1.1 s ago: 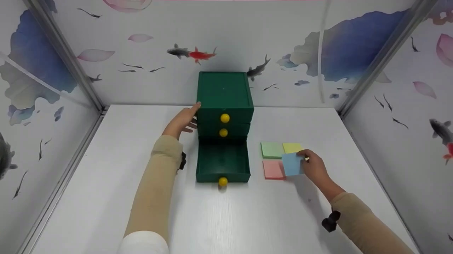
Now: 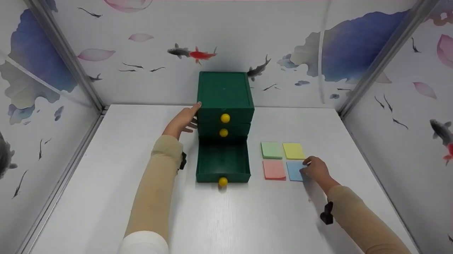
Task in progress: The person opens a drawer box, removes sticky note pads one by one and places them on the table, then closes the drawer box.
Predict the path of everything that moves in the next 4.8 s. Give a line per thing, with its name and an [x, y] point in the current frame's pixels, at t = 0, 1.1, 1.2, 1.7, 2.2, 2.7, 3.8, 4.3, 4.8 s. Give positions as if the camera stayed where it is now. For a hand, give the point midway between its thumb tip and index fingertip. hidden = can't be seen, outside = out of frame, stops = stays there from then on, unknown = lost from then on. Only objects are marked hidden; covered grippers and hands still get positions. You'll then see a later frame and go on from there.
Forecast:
green drawer with yellow knob: [223, 162] [223, 162] [223, 162] [223, 162] [223, 162] [223, 162] [224, 158] [223, 152] [222, 149]
right hand: [305, 169] [301, 167] [298, 167] [280, 170] [262, 172] [251, 175] [251, 170] [250, 163] [250, 155]

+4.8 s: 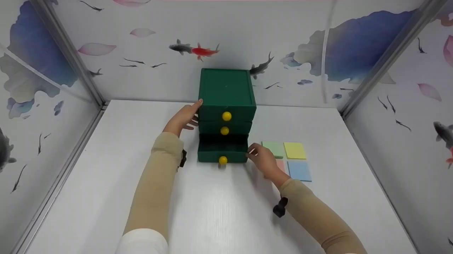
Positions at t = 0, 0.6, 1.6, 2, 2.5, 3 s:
right hand: [250, 154] [251, 148] [250, 140] stops

